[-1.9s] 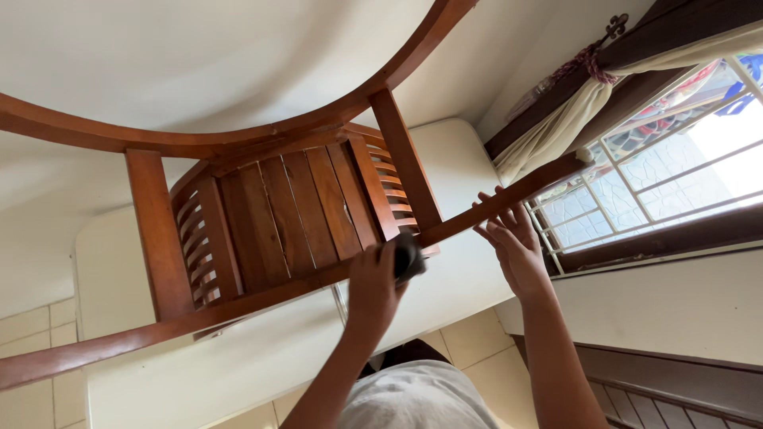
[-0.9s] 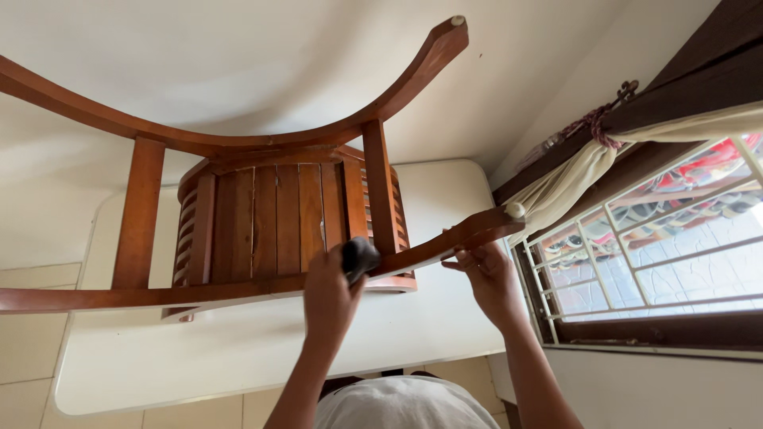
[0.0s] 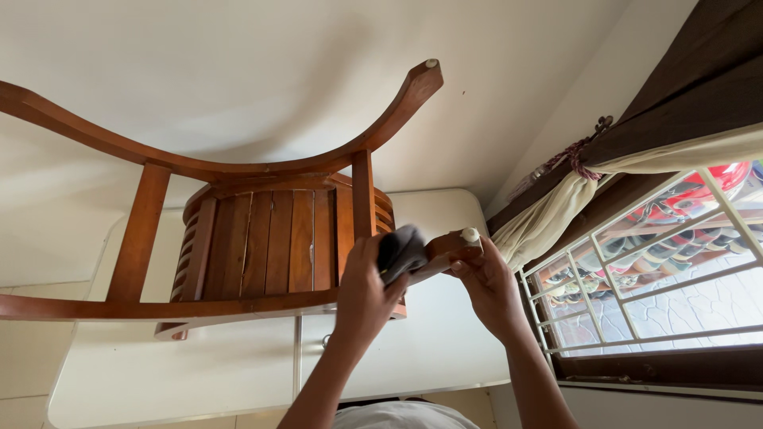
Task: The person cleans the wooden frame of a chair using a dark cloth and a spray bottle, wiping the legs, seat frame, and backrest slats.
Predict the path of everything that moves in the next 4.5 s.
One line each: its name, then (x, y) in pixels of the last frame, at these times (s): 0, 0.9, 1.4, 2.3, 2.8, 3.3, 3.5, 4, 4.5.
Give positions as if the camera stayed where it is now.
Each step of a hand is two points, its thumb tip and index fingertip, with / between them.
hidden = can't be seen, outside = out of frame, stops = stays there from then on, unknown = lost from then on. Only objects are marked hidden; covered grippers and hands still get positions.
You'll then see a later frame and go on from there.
dark grey folded cloth: (402, 251) (417, 271) (426, 257) (395, 249) (386, 292) (374, 263) (394, 280) (344, 269) (359, 280)
left hand: (408, 275)/(388, 240) (412, 297)/(422, 251) (423, 283)/(435, 242) (403, 270)/(381, 235) (399, 314)/(380, 275) (382, 284)/(359, 259) (403, 296)/(385, 271) (351, 278)/(330, 268) (375, 292)/(354, 270)
right hand: (456, 259)/(453, 238) (455, 264)/(452, 246) (456, 261)/(453, 238) (453, 259)/(450, 236) (458, 259)/(450, 250) (427, 275)/(432, 257) stops

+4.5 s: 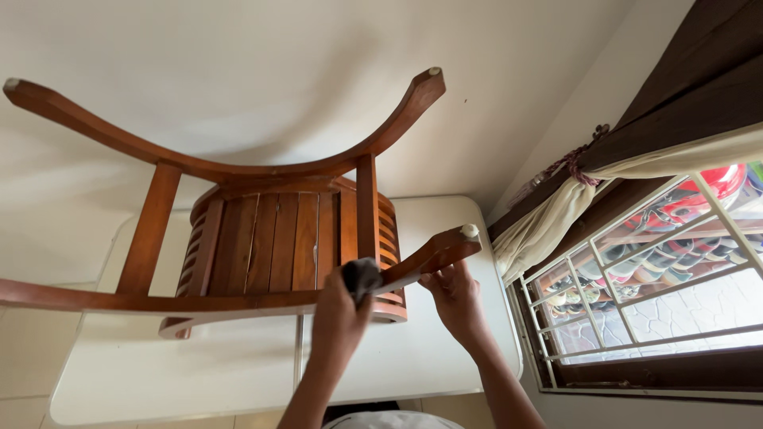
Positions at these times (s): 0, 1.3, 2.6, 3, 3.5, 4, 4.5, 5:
dark grey folded cloth: (361, 276) (419, 234) (420, 271) (418, 237) (382, 253) (350, 280) (392, 265) (316, 276)
left hand: (377, 288)/(357, 267) (414, 256)/(419, 215) (419, 296)/(420, 252) (417, 258)/(398, 222) (388, 265)/(370, 238) (367, 297)/(343, 272) (399, 284)/(377, 257) (325, 286)/(298, 269)

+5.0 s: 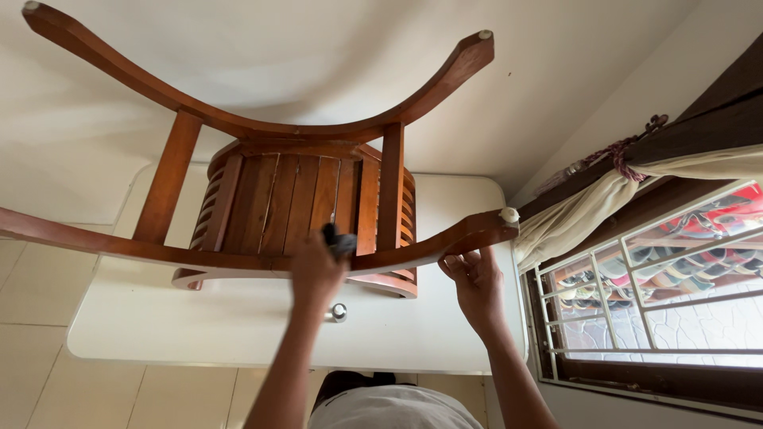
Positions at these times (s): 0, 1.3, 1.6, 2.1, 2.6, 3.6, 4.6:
dark grey folded cloth: (337, 243) (359, 256) (288, 248) (294, 259) (354, 259) (283, 279) (248, 273)
left hand: (346, 254)/(320, 235) (364, 271)/(343, 242) (293, 265)/(267, 249) (293, 276)/(273, 250) (352, 281)/(340, 247) (277, 293)/(282, 270) (245, 296)/(244, 267)
right hand: (450, 259)/(460, 233) (445, 274)/(445, 252) (403, 325)/(396, 312) (393, 267)/(385, 257) (377, 267)/(368, 245) (356, 270)/(360, 244) (354, 271)/(358, 243)

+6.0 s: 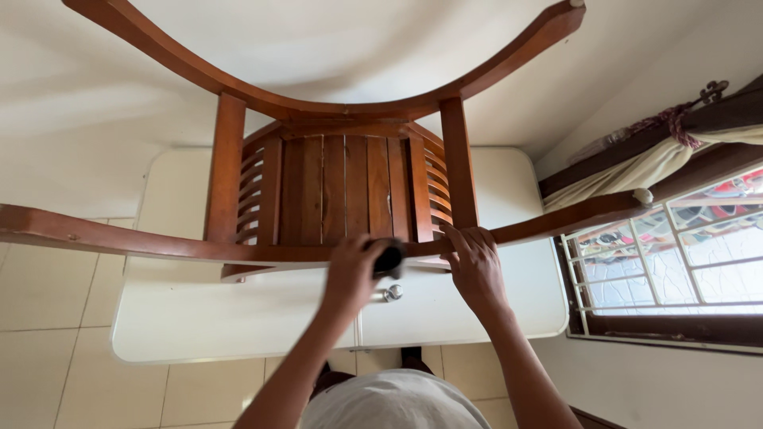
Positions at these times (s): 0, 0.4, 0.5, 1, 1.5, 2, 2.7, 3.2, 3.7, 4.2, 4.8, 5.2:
dark grey folded cloth: (387, 257) (343, 255) (330, 259) (324, 249) (345, 251) (306, 266) (196, 236) (112, 232) (76, 235) (149, 251) (120, 239) (133, 263)
left hand: (380, 277)/(384, 246) (344, 271)/(329, 224) (344, 277)/(323, 221) (248, 275)/(234, 268) (197, 261)/(172, 236) (199, 261)/(182, 236) (78, 256)/(66, 216) (74, 248)/(72, 215) (66, 251)/(69, 215) (62, 252)/(66, 216) (70, 246)/(69, 215) (68, 247)/(69, 215)
right hand: (442, 254)/(446, 227) (360, 286)/(358, 234) (339, 284)/(329, 234) (338, 260)/(351, 241) (354, 260)/(353, 234) (324, 275)/(315, 250) (207, 251)/(208, 211) (135, 250)/(105, 206) (104, 245)/(67, 202) (160, 261)/(139, 225) (145, 258)/(122, 217) (160, 275)/(129, 240)

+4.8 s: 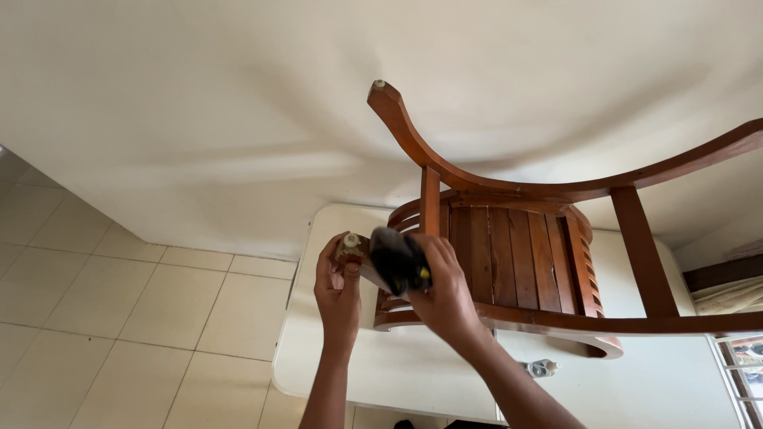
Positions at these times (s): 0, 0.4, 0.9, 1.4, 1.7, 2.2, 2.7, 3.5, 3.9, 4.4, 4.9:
dark grey folded cloth: (397, 260) (397, 281) (387, 263) (384, 257) (410, 269) (393, 276) (395, 272) (385, 256) (384, 258) (386, 270) (393, 246)
right hand: (408, 279)/(409, 242) (408, 296)/(407, 261) (402, 285)/(401, 242) (398, 278)/(399, 237) (416, 287)/(421, 251) (398, 294)/(406, 256) (405, 287)/(410, 250) (395, 278)/(397, 230) (397, 284)/(399, 239) (405, 297)/(397, 247) (401, 270)/(401, 233)

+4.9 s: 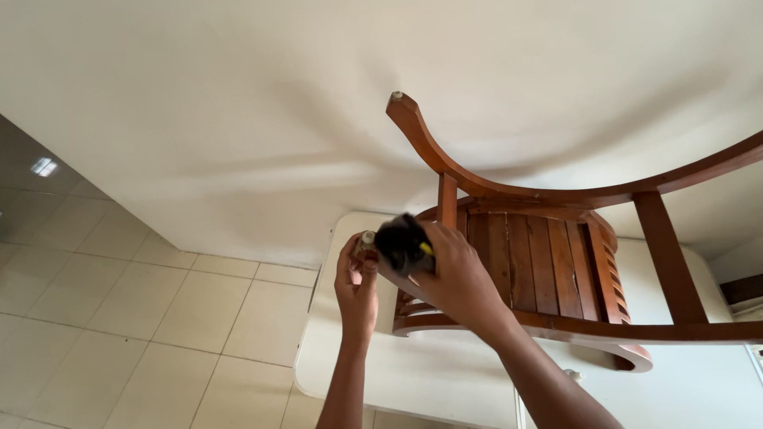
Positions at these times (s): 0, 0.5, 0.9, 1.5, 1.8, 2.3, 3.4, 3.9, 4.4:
dark grey folded cloth: (404, 244) (426, 266) (410, 295) (419, 303) (462, 292) (468, 317) (476, 326) (472, 326) (490, 312)
left hand: (374, 259)/(363, 236) (377, 266)/(359, 237) (397, 289)/(393, 272) (397, 289)/(391, 276) (414, 301)/(384, 269) (420, 303)/(389, 271) (446, 331)/(409, 303) (446, 328)/(409, 305) (480, 324)/(483, 304)
right hand: (412, 267)/(412, 232) (430, 281)/(438, 250) (422, 309)/(424, 278) (436, 322)/(437, 288) (476, 310)/(476, 280) (483, 333)/(479, 302) (490, 343)/(481, 311) (487, 348)/(481, 315) (509, 325)/(500, 296)

